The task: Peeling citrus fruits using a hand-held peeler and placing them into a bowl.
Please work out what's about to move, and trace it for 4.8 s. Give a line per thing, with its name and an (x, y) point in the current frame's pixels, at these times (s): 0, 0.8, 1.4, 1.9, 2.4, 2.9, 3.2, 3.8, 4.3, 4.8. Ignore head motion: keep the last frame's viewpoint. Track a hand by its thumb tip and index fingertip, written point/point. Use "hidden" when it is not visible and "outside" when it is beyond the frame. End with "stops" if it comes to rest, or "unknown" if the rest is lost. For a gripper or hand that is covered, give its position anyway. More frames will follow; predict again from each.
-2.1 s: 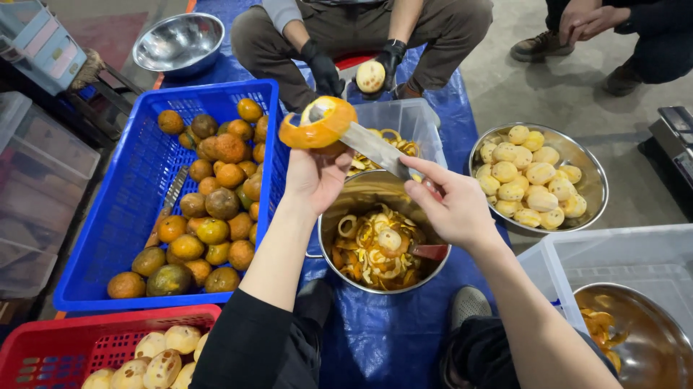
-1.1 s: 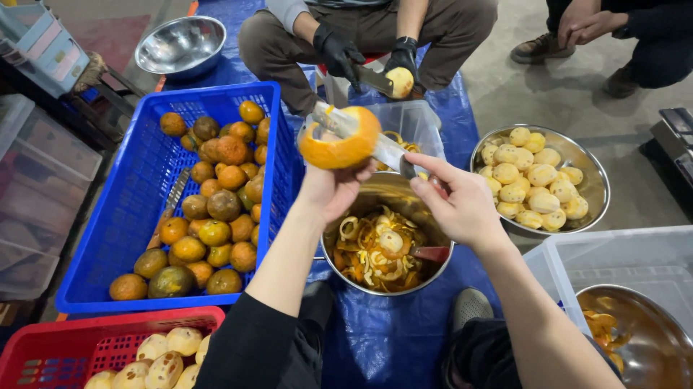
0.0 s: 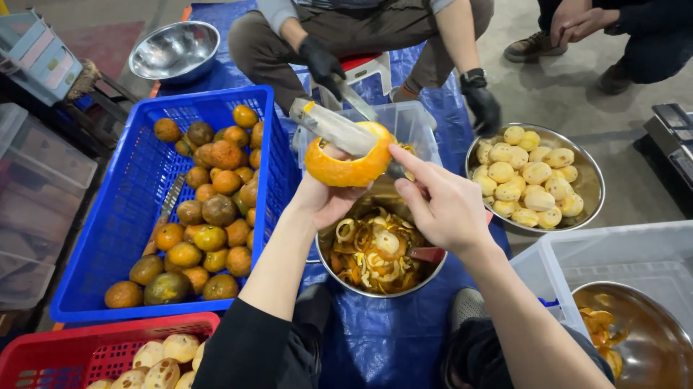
partly peeled orange: (357, 156) (366, 163) (345, 150) (342, 137) (344, 142) (347, 146) (334, 142) (344, 147) (344, 152) (344, 146)
peeling knife with a red handle: (375, 155) (387, 135) (426, 168) (376, 177) (383, 165) (386, 161) (388, 168) (386, 161) (385, 166) (387, 169)
left hand: (351, 141)/(364, 147) (372, 147)/(376, 156) (338, 132)/(353, 143) (325, 123)/(352, 138) (322, 126)/(349, 130) (334, 129)/(357, 137) (312, 124)/(341, 136) (326, 128)/(349, 142) (329, 123)/(356, 143) (320, 121)/(352, 141)
right hand: (403, 183)/(391, 148) (405, 170)/(393, 140) (430, 188)/(427, 155) (391, 196)/(383, 175) (398, 188)/(391, 162) (406, 185)/(396, 162) (409, 190)/(401, 166) stops

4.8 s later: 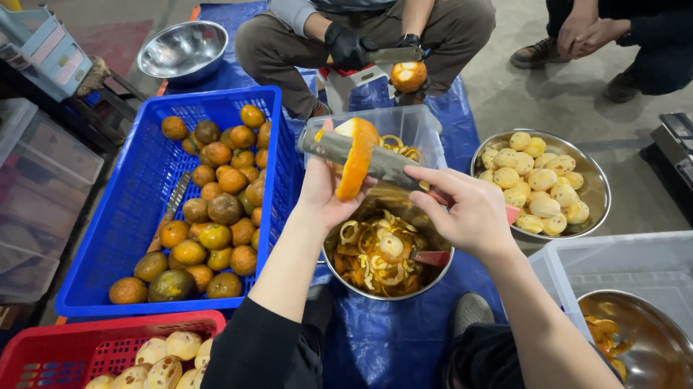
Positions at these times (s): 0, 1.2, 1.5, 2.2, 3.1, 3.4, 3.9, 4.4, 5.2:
partly peeled orange: (353, 147) (348, 146) (350, 150) (348, 148) (346, 144) (350, 153) (351, 149) (361, 162) (345, 154)
left hand: (330, 122)/(361, 143) (332, 125)/(358, 141) (334, 124)/(359, 141) (337, 118)/(363, 139) (329, 119)/(353, 118) (336, 127)/(359, 126) (335, 122)/(367, 125) (347, 134)/(366, 122) (314, 125)/(340, 119)
right hand: (412, 193)/(409, 169) (428, 194)/(420, 172) (425, 188)/(416, 166) (422, 195)/(418, 173) (430, 194)/(424, 174) (433, 192)/(422, 168) (417, 191)/(412, 172) (421, 187)/(411, 165) (418, 193)/(408, 170)

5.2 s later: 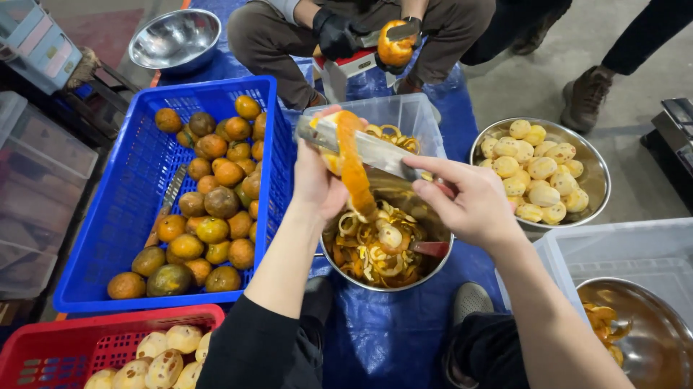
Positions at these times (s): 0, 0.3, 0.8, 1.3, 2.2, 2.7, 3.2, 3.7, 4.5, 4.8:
partly peeled orange: (342, 145) (358, 155) (344, 144) (355, 149) (358, 148) (354, 148) (362, 149) (342, 145) (357, 152) (371, 167)
left hand: (311, 116)/(337, 109) (330, 118)/(359, 110) (320, 116)/(343, 111) (328, 117)/(356, 106) (331, 116)/(358, 104) (324, 120)/(354, 110) (341, 121)/(374, 123) (307, 119)/(340, 106) (334, 121)/(363, 116) (351, 126)/(381, 128)
right hand: (418, 185)/(407, 161) (416, 179)/(409, 154) (419, 191)/(411, 168) (409, 183)/(401, 155) (410, 184)/(402, 159) (413, 185)/(402, 160) (411, 188)/(403, 170) (417, 188)/(408, 164) (410, 182)/(399, 158) (409, 179)/(398, 142)

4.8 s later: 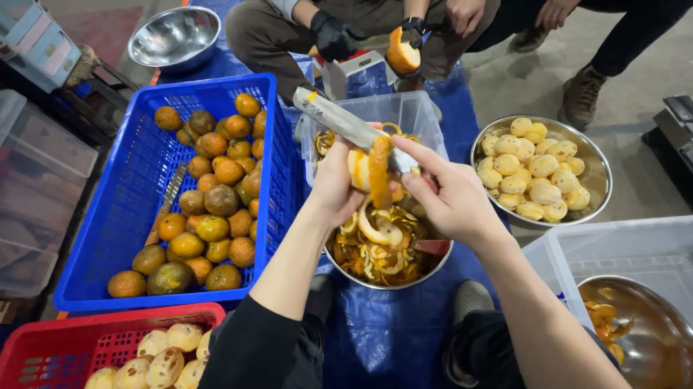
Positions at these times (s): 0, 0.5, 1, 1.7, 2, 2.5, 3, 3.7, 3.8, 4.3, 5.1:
partly peeled orange: (370, 166) (341, 151) (338, 140) (351, 150) (359, 156) (346, 150) (344, 141) (345, 138) (348, 140) (370, 159) (347, 145)
peeling knife with a red handle: (387, 150) (423, 138) (384, 177) (388, 159) (389, 155) (415, 152) (380, 172) (382, 168) (381, 165) (394, 138) (377, 161)
left hand: (350, 124)/(380, 126) (320, 127)/(349, 132) (308, 115)/(343, 126) (326, 113)/(358, 121) (345, 119)/(372, 129) (321, 121)/(357, 130) (315, 116)/(351, 127) (319, 110)/(353, 122) (323, 112)/(357, 120) (353, 124)/(378, 125) (310, 119)/(350, 119)
right hand: (409, 178)/(397, 140) (433, 173)/(408, 143) (400, 200)/(393, 169) (404, 181)/(404, 138) (407, 179)/(394, 139) (423, 162)/(412, 140) (397, 198)/(393, 155) (406, 194)/(399, 151) (403, 193)/(397, 148) (413, 165)/(408, 124) (398, 189)/(396, 141)

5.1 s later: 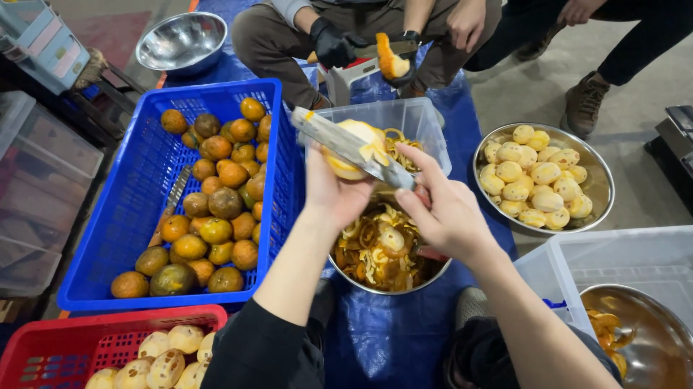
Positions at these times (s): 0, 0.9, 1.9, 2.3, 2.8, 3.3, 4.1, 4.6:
partly peeled orange: (353, 150) (370, 177) (351, 152) (361, 153) (363, 150) (364, 147) (371, 154) (355, 148)
peeling knife with a red handle: (382, 166) (387, 152) (379, 180) (370, 171) (388, 167) (391, 166) (394, 159) (394, 173)
left hand: (317, 124)/(356, 124) (365, 140)/(392, 154) (325, 125)/(358, 143) (347, 125)/(373, 145) (342, 118)/(370, 126) (340, 120)/(368, 125) (349, 130)/(376, 132) (334, 128)/(354, 122)
right hand: (403, 194)/(402, 147) (416, 182)/(402, 142) (400, 205)/(390, 180) (388, 193)/(382, 166) (410, 189)/(401, 164) (413, 190)/(406, 164) (416, 185)/(410, 158) (419, 198)/(413, 173)

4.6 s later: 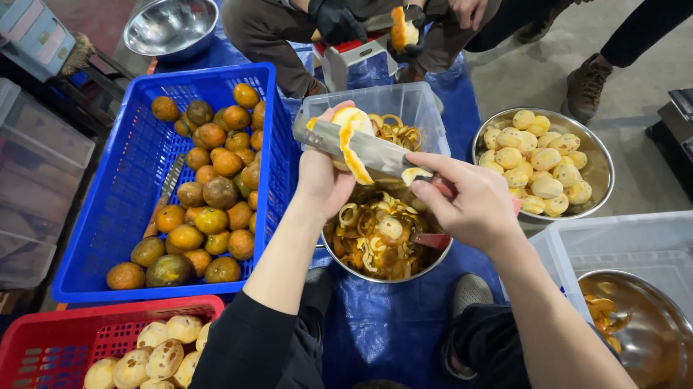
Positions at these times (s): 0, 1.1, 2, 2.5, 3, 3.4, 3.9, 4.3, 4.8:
peeling knife with a red handle: (392, 160) (418, 208) (370, 154) (379, 150) (387, 157) (389, 150) (389, 154) (390, 153) (388, 160)
left hand: (329, 113)/(349, 106) (332, 109)/(363, 125) (339, 121)/(361, 124) (322, 111)/(350, 113) (327, 110)/(350, 114) (328, 113)/(353, 116) (319, 104)/(351, 115) (324, 106)/(349, 115) (332, 102)/(366, 122)
right hand: (417, 185)/(411, 159) (422, 206)/(422, 203) (384, 180)/(383, 154) (399, 178)/(394, 154) (408, 183)/(399, 156) (414, 176)/(402, 151) (409, 178)/(403, 150) (415, 178)/(405, 155) (408, 179)/(402, 154)

